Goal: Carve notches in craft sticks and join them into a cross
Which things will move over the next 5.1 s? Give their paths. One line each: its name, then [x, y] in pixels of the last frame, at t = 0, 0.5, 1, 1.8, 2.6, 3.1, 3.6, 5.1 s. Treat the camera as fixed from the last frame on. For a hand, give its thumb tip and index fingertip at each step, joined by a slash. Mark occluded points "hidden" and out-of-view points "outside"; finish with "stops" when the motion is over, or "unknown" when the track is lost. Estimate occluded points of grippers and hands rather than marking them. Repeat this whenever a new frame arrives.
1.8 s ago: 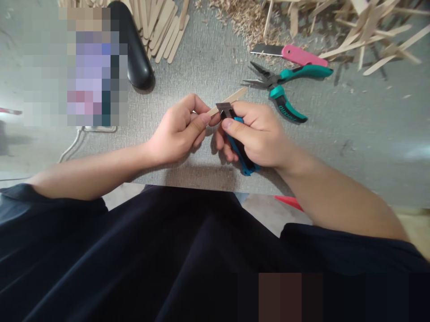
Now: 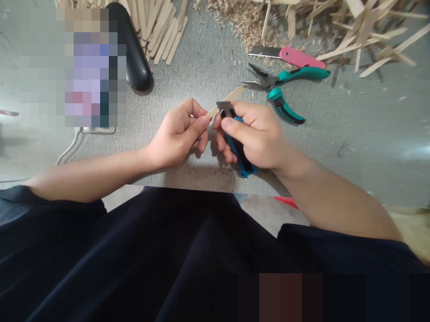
blue utility knife: [236, 143] [239, 139] [233, 148] [248, 126] [255, 120] [234, 127] [239, 119] [233, 127]
left hand: [223, 112]/[201, 124] [225, 111]/[202, 123] [223, 109]/[201, 123] [208, 105]/[191, 111] [214, 119]/[207, 126] [223, 117]/[205, 124] [224, 118]/[206, 125] [214, 120]/[206, 125]
right hand: [208, 121]/[216, 128] [209, 119]/[216, 126] [202, 129]/[214, 136] [222, 106]/[231, 113] [235, 91]/[242, 112] [208, 129]/[220, 125] [219, 115]/[227, 116] [216, 120]/[221, 121]

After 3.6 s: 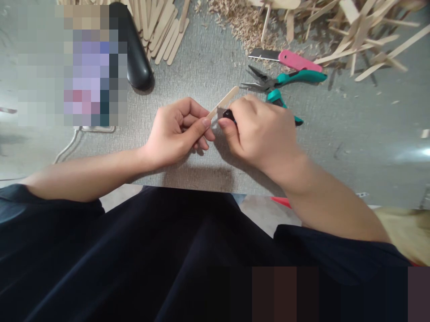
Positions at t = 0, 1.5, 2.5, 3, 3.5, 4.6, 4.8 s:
blue utility knife: [239, 120] [233, 128] [236, 127] [244, 119] [274, 98] [230, 95] [242, 116]
slotted wooden craft stick: [216, 110] [216, 113] [217, 112] [218, 114] [216, 115] [202, 94] [188, 86]
left hand: [224, 118]/[206, 125] [214, 120]/[207, 126] [213, 119]/[207, 126] [215, 122]/[208, 127] [204, 119]/[200, 119] [199, 97]/[195, 113] [190, 95]/[186, 110]
right hand: [219, 116]/[227, 117] [216, 121]/[221, 121] [214, 124]/[220, 126] [221, 115]/[228, 116] [244, 94]/[250, 104] [209, 89]/[205, 89] [191, 35]/[182, 49]

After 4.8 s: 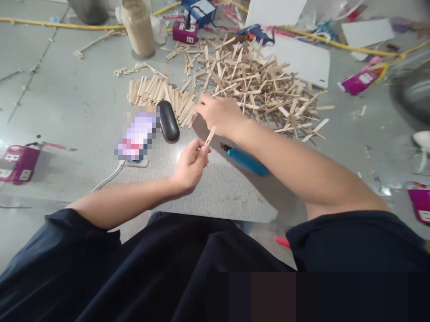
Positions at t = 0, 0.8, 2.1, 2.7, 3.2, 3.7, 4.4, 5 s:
slotted wooden craft stick: [207, 141] [211, 140] [226, 156] [224, 157] [224, 154] [218, 147] [224, 152] [223, 152]
plain wooden craft stick: hidden [227, 146] hidden [224, 159] [220, 156] [224, 157] [232, 158] [233, 151]
left hand: [208, 146]/[205, 154] [210, 147]/[205, 154] [226, 161]/[215, 166] [228, 159]/[214, 166] [225, 159]/[213, 164] [214, 151]/[210, 157] [225, 156]/[214, 164] [225, 158]/[215, 162]
right hand: [205, 115]/[198, 119] [216, 148]/[225, 152] [227, 156]/[219, 159] [224, 154]/[218, 158] [224, 159]/[220, 149] unknown

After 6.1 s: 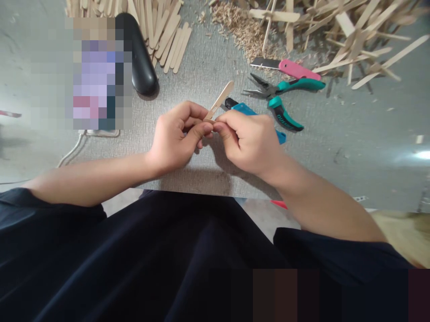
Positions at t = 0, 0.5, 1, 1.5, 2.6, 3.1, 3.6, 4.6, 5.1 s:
blue utility knife: [254, 119] [254, 119] [254, 119] [254, 119] hidden [239, 114] [229, 117] [251, 91] [223, 112]
slotted wooden craft stick: [213, 109] [215, 109] [213, 104] [192, 108] stops
plain wooden craft stick: [225, 126] [227, 119] [225, 121] [264, 80] [209, 134] [197, 140] stops
left hand: [212, 123]/[205, 125] [211, 126]/[206, 125] [211, 116]/[203, 121] [198, 97]/[184, 103] [202, 183]/[204, 133] [190, 181]/[196, 143] [190, 180]/[201, 146] [181, 200]/[181, 190] [187, 184]/[200, 155]
right hand: [214, 124]/[214, 134] [220, 119]/[219, 131] [220, 117]/[214, 129] [255, 73]/[244, 99] unknown

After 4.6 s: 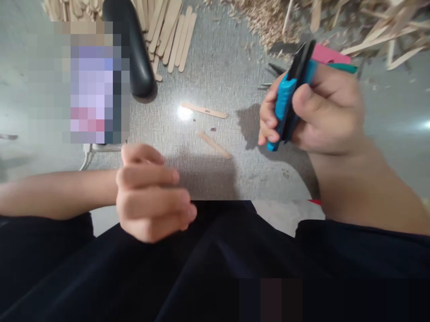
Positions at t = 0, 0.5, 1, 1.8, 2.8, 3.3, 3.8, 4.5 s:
blue utility knife: [289, 97] [254, 127] [282, 157] [274, 158] [264, 162] [263, 160] [259, 163] [257, 165]
left hand: [203, 216]/[200, 202] [202, 192]/[215, 161] [202, 186]/[218, 150] [200, 183]/[215, 147] [202, 185]/[224, 150] [203, 186]/[223, 150] stops
right hand: [288, 93]/[268, 106] [251, 129]/[238, 106] [225, 158]/[231, 131] [224, 150]/[222, 141] [216, 150]/[220, 141] [217, 147]/[219, 139] [216, 149]/[217, 140] [215, 151]/[217, 142]

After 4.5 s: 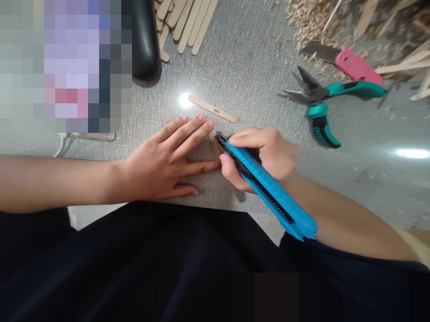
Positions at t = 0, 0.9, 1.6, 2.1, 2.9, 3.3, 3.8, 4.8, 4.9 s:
blue utility knife: [265, 185] [264, 188] [264, 186] [266, 186] [262, 191] [266, 193] [261, 196] [257, 188] [256, 187]
plain wooden craft stick: [218, 149] [216, 154] [216, 152] [216, 153] [218, 151] [220, 151] [224, 140] [211, 152] [210, 151]
left hand: [195, 188]/[223, 155] [195, 187]/[222, 157] [197, 187]/[223, 156] [195, 187]/[223, 154] [194, 190]/[223, 152] [193, 190]/[222, 153] [192, 194]/[234, 151] [193, 188]/[222, 148] [193, 189]/[219, 148]
right hand: [217, 157]/[223, 149] [219, 156]/[219, 153] [219, 155]/[220, 151] [220, 154]/[219, 151] [220, 157]/[223, 157] [222, 157]/[225, 160] [221, 160]/[220, 160] [214, 160]/[217, 159] [214, 160]/[217, 158]

